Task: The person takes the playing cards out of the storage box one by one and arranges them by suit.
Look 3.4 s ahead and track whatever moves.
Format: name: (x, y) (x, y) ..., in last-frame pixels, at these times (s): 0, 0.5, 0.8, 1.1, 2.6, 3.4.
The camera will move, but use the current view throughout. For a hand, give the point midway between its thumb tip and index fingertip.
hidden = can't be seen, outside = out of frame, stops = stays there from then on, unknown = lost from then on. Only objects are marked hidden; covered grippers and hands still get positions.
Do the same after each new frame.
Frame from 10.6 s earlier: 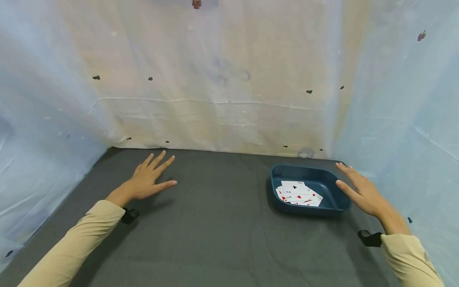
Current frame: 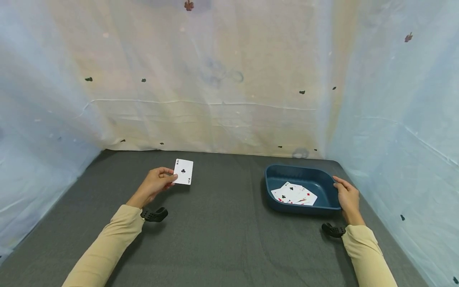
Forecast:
ace of clubs playing card: (183, 171) (178, 180) (177, 183) stops
left hand: (172, 175) (167, 184) (165, 186) (165, 187) (211, 171) (249, 166)

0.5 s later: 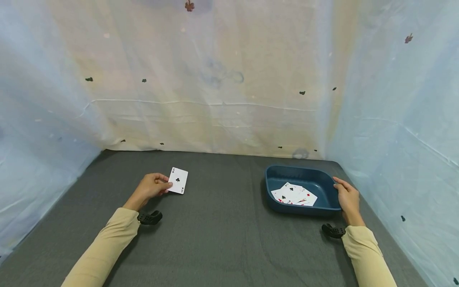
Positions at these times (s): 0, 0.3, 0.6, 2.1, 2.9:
left hand: (167, 184) (165, 187) (165, 187) (211, 171) (249, 167)

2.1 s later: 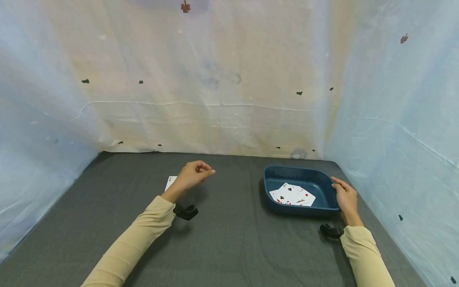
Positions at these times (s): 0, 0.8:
left hand: (209, 172) (247, 168)

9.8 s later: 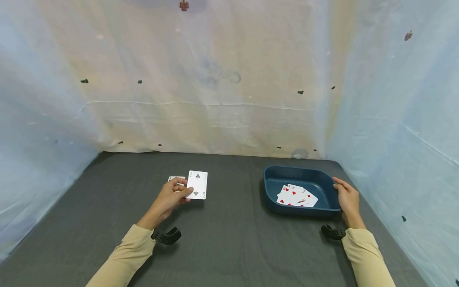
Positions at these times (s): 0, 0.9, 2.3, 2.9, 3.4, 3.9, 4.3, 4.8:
two of clubs playing card: (197, 185) (171, 206) (168, 214) stops
left hand: (187, 187) (161, 209) (157, 213) (179, 202) (206, 194) (232, 194) (245, 188) (264, 180)

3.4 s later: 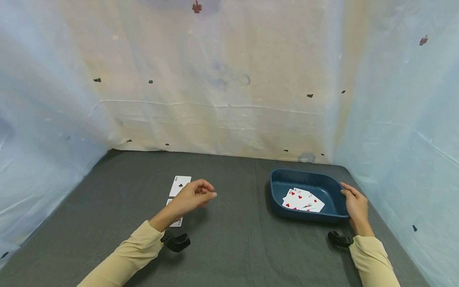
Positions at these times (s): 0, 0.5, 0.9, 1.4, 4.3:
left hand: (211, 195) (238, 196) (251, 190) (270, 183) (290, 204)

